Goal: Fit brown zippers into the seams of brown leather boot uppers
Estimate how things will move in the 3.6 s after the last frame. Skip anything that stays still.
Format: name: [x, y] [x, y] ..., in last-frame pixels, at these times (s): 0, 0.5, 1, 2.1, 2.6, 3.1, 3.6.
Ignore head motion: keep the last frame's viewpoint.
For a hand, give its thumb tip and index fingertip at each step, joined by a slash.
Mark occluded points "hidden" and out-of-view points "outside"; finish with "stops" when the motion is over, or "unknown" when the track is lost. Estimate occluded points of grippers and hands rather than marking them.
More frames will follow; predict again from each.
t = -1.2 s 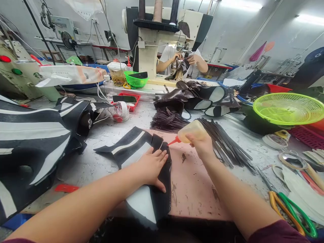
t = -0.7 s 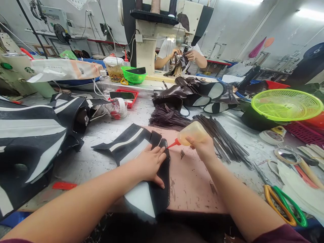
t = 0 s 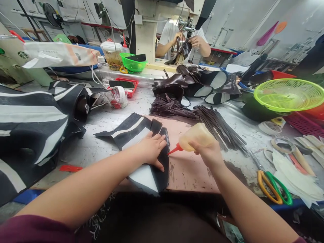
glue squeeze bottle with red nozzle: [194, 138] [200, 158] [214, 185] [269, 165] [210, 137] [208, 138] [204, 139]
dark leather boot upper with white reinforcement strips: [140, 145] [141, 145] [143, 144] [142, 135] [138, 135] stops
left hand: [163, 170]/[165, 145] [164, 170]/[166, 144] [165, 156]/[165, 143] [168, 156]/[173, 145] [169, 156]/[175, 143] [170, 156]/[173, 142] [167, 165]/[173, 142]
right hand: [188, 141]/[192, 136] [194, 162]/[198, 156] [214, 189]/[212, 176] [278, 168]/[256, 153] [202, 137]/[212, 132] [200, 137]/[210, 134] [197, 140]/[207, 135]

